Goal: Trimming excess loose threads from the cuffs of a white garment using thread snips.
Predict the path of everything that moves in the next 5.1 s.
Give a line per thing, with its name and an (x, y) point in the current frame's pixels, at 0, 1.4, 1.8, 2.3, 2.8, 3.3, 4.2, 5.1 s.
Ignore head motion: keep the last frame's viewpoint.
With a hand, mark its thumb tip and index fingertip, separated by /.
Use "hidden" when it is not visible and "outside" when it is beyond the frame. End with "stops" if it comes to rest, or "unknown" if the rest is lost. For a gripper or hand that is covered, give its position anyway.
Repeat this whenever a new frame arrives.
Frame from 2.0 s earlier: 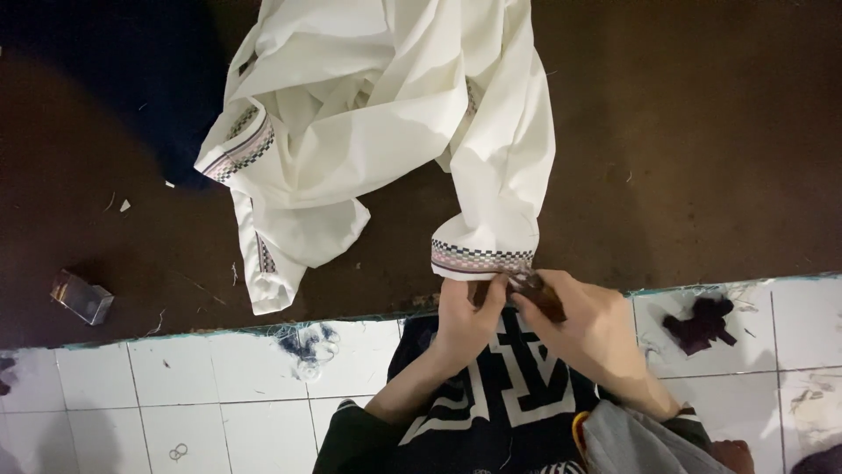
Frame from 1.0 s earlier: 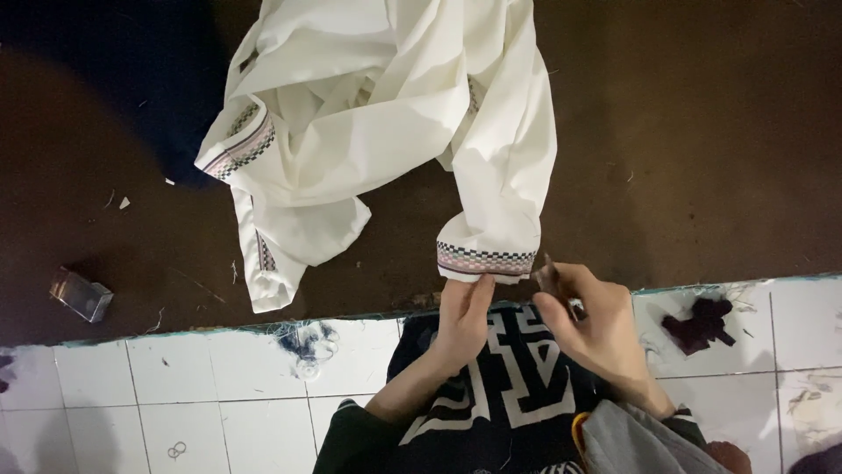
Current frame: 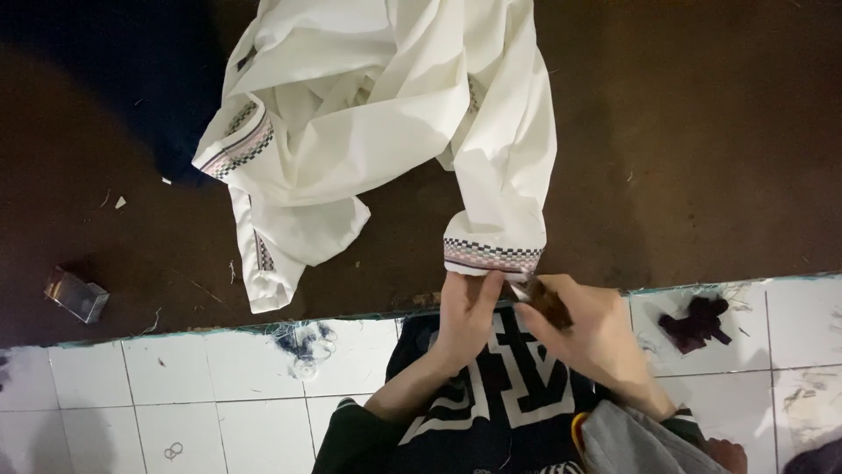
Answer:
thread snips: (541, 298) (550, 289) (545, 287) (538, 300) (550, 321) (558, 292) (551, 276) (539, 299)
left hand: (490, 276)/(475, 232) (490, 277)/(463, 227) (480, 275)/(455, 224) (489, 275)/(473, 235) (474, 272)/(459, 232) (478, 282)/(470, 242) (494, 294)/(504, 261) (480, 282)/(449, 223)
right hand: (526, 303)/(539, 288) (533, 276)/(531, 283) (521, 280)/(518, 281) (527, 288)/(512, 285) (536, 311)/(521, 310) (544, 302)/(539, 277) (525, 284)/(528, 253) (523, 294)/(518, 295)

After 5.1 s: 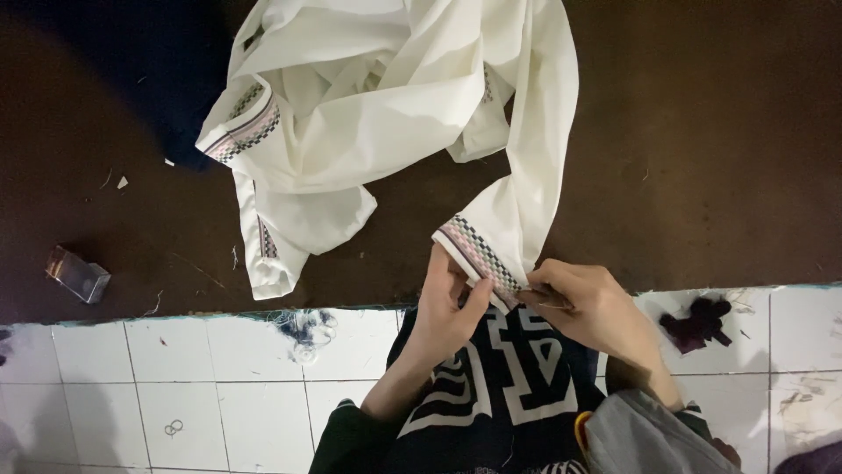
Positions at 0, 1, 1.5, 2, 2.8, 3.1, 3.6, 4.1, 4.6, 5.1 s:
thread snips: (547, 298) (543, 281) (519, 275) (547, 277) (578, 281) (520, 291) (530, 279) (513, 285) (562, 318) (562, 306)
left hand: (487, 279)/(458, 216) (478, 277)/(465, 226) (477, 279)/(482, 243) (465, 272)/(462, 233) (446, 242)/(458, 215) (437, 238)/(446, 207) (433, 235)/(442, 207) (455, 245)/(443, 204) (436, 237)/(425, 201) (447, 252)/(432, 202)
right hand: (530, 292)/(526, 294) (528, 289)/(533, 259) (516, 278)/(518, 262) (523, 288)/(532, 259) (539, 273)/(542, 252) (493, 293)/(497, 273) (502, 271)/(496, 284) (492, 274)/(491, 276) (535, 315)/(525, 327) (807, 270)/(772, 292)

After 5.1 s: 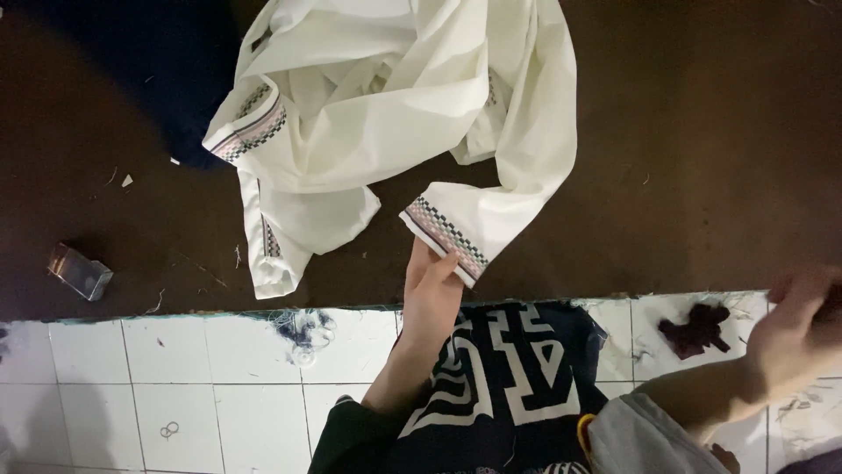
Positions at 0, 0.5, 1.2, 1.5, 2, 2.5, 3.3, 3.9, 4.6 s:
thread snips: (567, 307) (566, 297) (560, 300) (558, 295) (557, 286) (558, 286) (554, 291) (552, 289) (558, 293)
left hand: (454, 252)/(438, 203) (497, 271)/(486, 234) (495, 275)/(500, 236) (499, 277)/(499, 230) (508, 275)/(510, 227) (505, 271)/(506, 226) (503, 268)/(513, 231) stops
right hand: (809, 275)/(774, 296) (549, 310)/(557, 278) (542, 311)/(561, 292) (540, 307)/(562, 284) (540, 294)/(558, 277) (539, 290)/(559, 278) (529, 293)/(547, 281) (532, 293)/(548, 284) (544, 303)/(547, 286)

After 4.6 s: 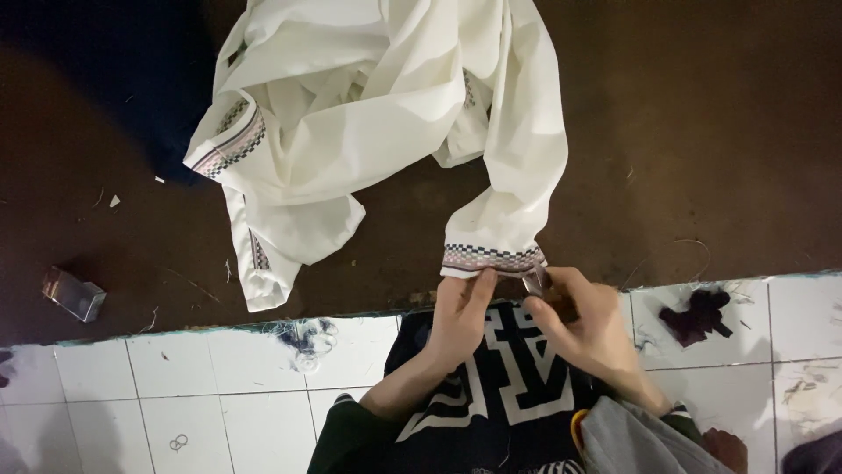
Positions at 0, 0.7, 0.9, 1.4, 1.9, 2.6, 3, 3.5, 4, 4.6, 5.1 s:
left hand: (483, 271)/(493, 236) (489, 273)/(496, 235) (486, 279)/(489, 242) (483, 271)/(490, 232) (482, 273)/(489, 233) (491, 266)/(504, 241) (489, 266)/(503, 238) (490, 274)/(503, 252) (481, 266)/(487, 229) (481, 269)/(488, 234) (490, 273)/(496, 239)
right hand: (531, 302)/(534, 284) (521, 290)/(533, 282) (531, 294)/(539, 285) (531, 303)/(546, 274) (520, 290)/(538, 273) (516, 291)/(534, 275) (524, 292)/(539, 274) (519, 292)/(533, 278) stops

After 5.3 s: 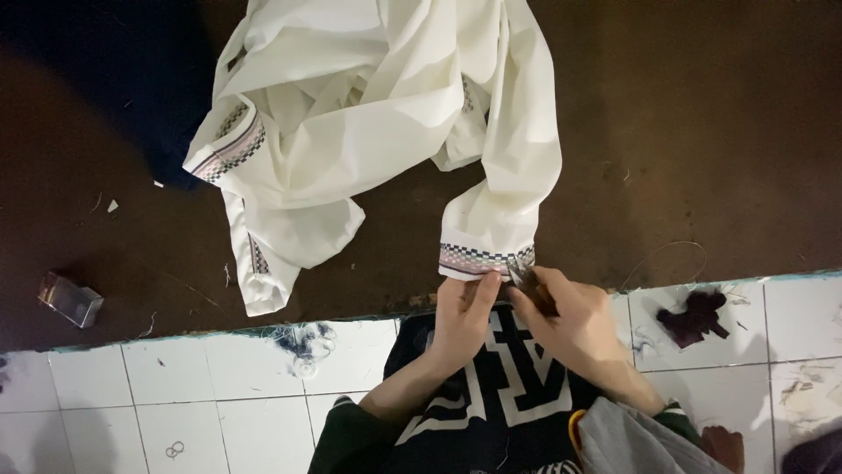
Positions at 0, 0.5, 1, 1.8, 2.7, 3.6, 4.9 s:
thread snips: (531, 288) (528, 287) (530, 286) (527, 291) (541, 292) (550, 292) (559, 293)
left hand: (491, 275)/(497, 241) (486, 277)/(484, 237) (487, 277)/(475, 234) (487, 286)/(490, 254) (498, 284)/(505, 243) (506, 285)/(494, 235) (497, 266)/(490, 248)
right hand: (515, 293)/(528, 278) (524, 292)/(520, 305) (509, 292)/(526, 283) (509, 294)/(528, 282) (527, 270)/(519, 265) (524, 276)/(521, 273) (533, 303)/(543, 291)

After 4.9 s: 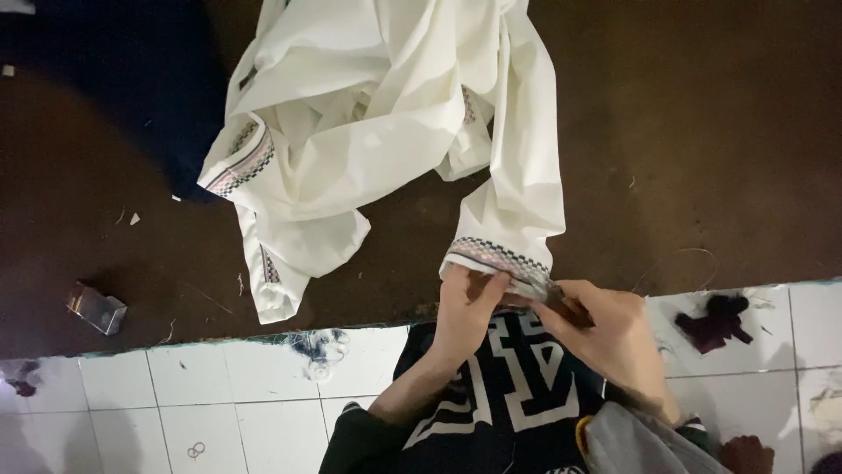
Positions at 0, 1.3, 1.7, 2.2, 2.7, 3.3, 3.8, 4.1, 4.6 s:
thread snips: (566, 303) (538, 286) (543, 291) (545, 292) stops
left hand: (502, 275)/(496, 257) (502, 265)/(523, 252) (499, 265)/(520, 267) (500, 273)/(508, 243) (508, 278)/(499, 233) (502, 274)/(502, 236) (503, 274)/(497, 236) (510, 278)/(496, 231) (505, 277)/(502, 241)
right hand: (540, 312)/(549, 300) (518, 293)/(541, 281) (526, 303)/(544, 288) (526, 298)/(543, 291) (532, 300)/(553, 292) (538, 302)/(557, 284) (538, 299)/(557, 285) (537, 300)/(556, 286) (537, 300)/(539, 291)

